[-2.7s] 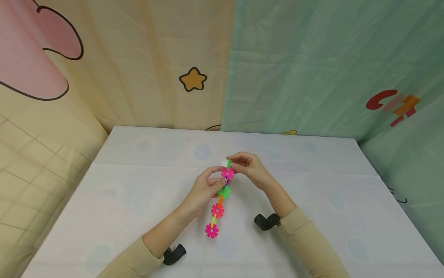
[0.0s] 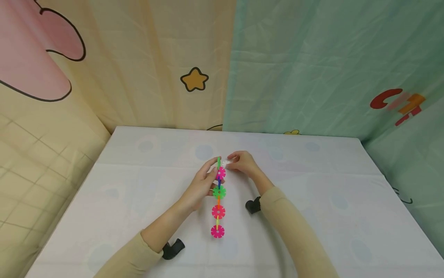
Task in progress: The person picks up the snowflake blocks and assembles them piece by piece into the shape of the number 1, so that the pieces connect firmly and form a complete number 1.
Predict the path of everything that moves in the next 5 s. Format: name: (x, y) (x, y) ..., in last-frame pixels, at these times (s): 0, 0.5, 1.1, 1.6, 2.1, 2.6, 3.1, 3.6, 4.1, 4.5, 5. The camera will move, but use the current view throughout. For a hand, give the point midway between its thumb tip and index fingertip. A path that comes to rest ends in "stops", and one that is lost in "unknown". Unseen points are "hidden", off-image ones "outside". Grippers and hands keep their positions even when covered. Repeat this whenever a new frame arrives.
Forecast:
multicolored chain of snowflake blocks: (219, 198) (218, 200) (220, 201) (221, 202) (221, 203) (220, 206) (220, 206) (220, 207) (222, 201) (221, 193) (226, 181)
white snowflake block: (227, 165) (225, 164) (229, 161) (229, 156) (226, 157) (223, 160) (223, 161) (225, 163) (222, 158) (217, 152) (223, 145)
left hand: (217, 164) (218, 166) (218, 166) (221, 168) (223, 169) (223, 172) (224, 172) (225, 173) (223, 167) (218, 161) (224, 152)
right hand: (225, 163) (226, 165) (229, 159) (230, 154) (226, 153) (223, 157) (223, 160) (224, 162) (221, 156) (228, 170) (228, 179)

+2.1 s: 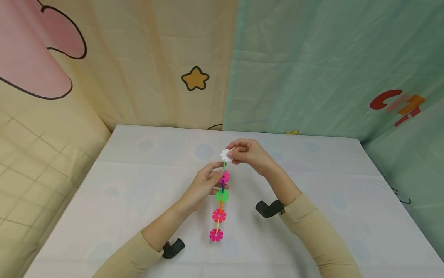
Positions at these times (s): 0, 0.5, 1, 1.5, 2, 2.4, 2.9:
multicolored chain of snowflake blocks: (221, 202) (220, 204) (220, 204) (220, 205) (222, 200) (221, 192) (226, 180)
white snowflake block: (226, 156) (224, 159) (224, 160) (225, 162) (223, 157) (218, 151) (224, 144)
left hand: (223, 168) (224, 171) (224, 171) (225, 172) (223, 166) (218, 160) (224, 152)
right hand: (226, 153) (224, 157) (224, 159) (224, 161) (222, 155) (228, 169) (228, 178)

